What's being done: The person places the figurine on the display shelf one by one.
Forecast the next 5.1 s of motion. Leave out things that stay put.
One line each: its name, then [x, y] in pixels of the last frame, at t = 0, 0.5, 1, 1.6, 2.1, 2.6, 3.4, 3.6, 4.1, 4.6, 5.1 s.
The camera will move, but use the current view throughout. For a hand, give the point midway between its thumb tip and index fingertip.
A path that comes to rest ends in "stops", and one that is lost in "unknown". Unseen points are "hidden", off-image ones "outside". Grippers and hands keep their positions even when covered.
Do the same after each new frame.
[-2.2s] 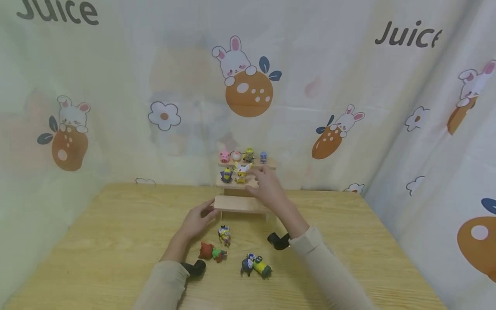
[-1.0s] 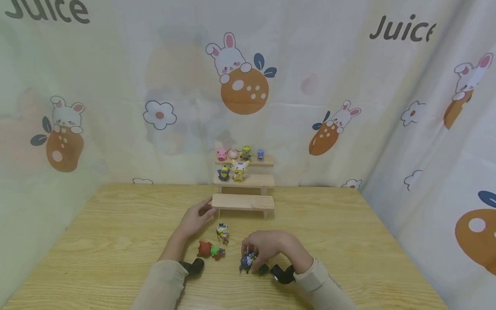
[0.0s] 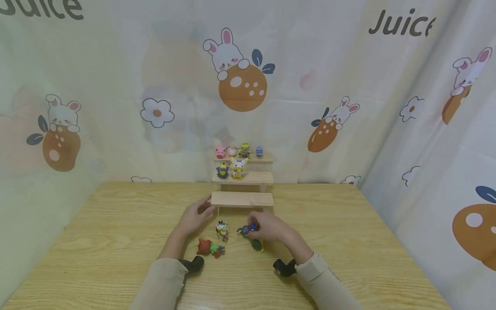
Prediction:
dark purple and white Kuromi figurine: [247, 230] [246, 228] [248, 225] [246, 223] [248, 224] [249, 224] [256, 189] [255, 174] [254, 170] stops
right hand: [256, 228] [253, 226] [254, 225] [253, 222] [254, 221] [255, 219] [262, 185] [262, 170] [261, 164] stops

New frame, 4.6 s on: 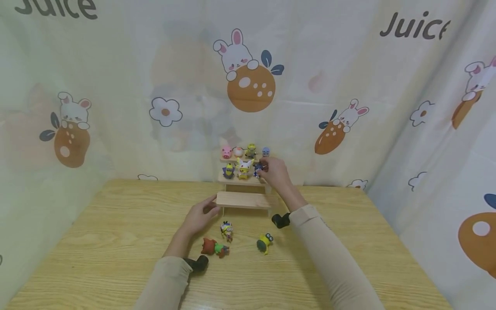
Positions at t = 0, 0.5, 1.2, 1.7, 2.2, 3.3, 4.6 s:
yellow Minion figurine: [264, 243] [264, 243] [264, 243] [265, 241] [261, 240] [263, 225] [263, 227]
right hand: [266, 165] [266, 165] [269, 197] [268, 236] [268, 237] [271, 221] [270, 221]

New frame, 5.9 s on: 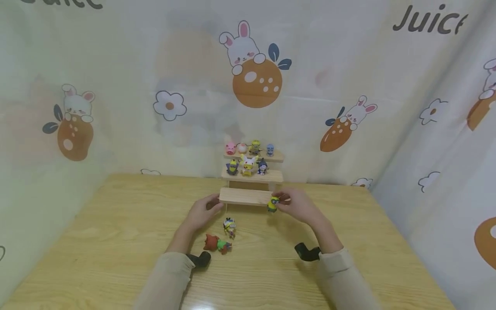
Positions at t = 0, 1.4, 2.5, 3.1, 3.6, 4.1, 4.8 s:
yellow Minion figurine: [273, 204] [276, 169] stops
right hand: [280, 199] [283, 165] [264, 185] [239, 220] [242, 224] [249, 227] [250, 217]

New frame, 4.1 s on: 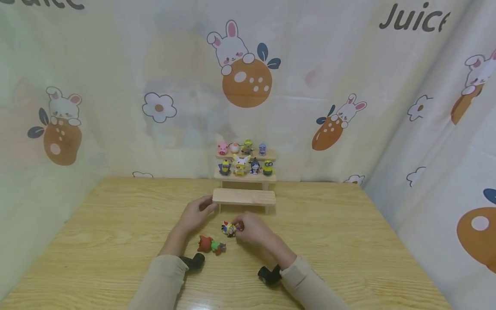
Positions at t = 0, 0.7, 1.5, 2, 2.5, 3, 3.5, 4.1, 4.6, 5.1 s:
white multicolored figurine: [229, 228] [231, 225] [236, 211] [227, 192] [225, 189] stops
fox figurine with green shirt: [212, 245] [212, 245] [212, 245] [212, 245] [212, 245] [212, 245] [212, 245] [212, 245] [211, 245] [227, 236]
right hand: [243, 227] [243, 216] [244, 203] [234, 182] [233, 179] [232, 183] [233, 180] [227, 207] [219, 240] [237, 229]

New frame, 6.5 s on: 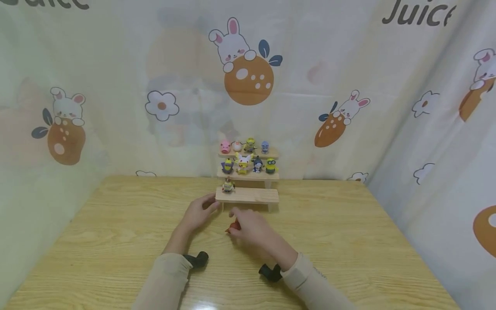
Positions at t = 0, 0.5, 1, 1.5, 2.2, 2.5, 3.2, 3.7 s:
fox figurine with green shirt: [235, 227] [243, 215] [246, 212] [245, 214] [247, 207] [248, 190] [247, 184] [246, 184]
right hand: [238, 220] [247, 209] [249, 214] [249, 213] [252, 203] [255, 186] [253, 177] [252, 177]

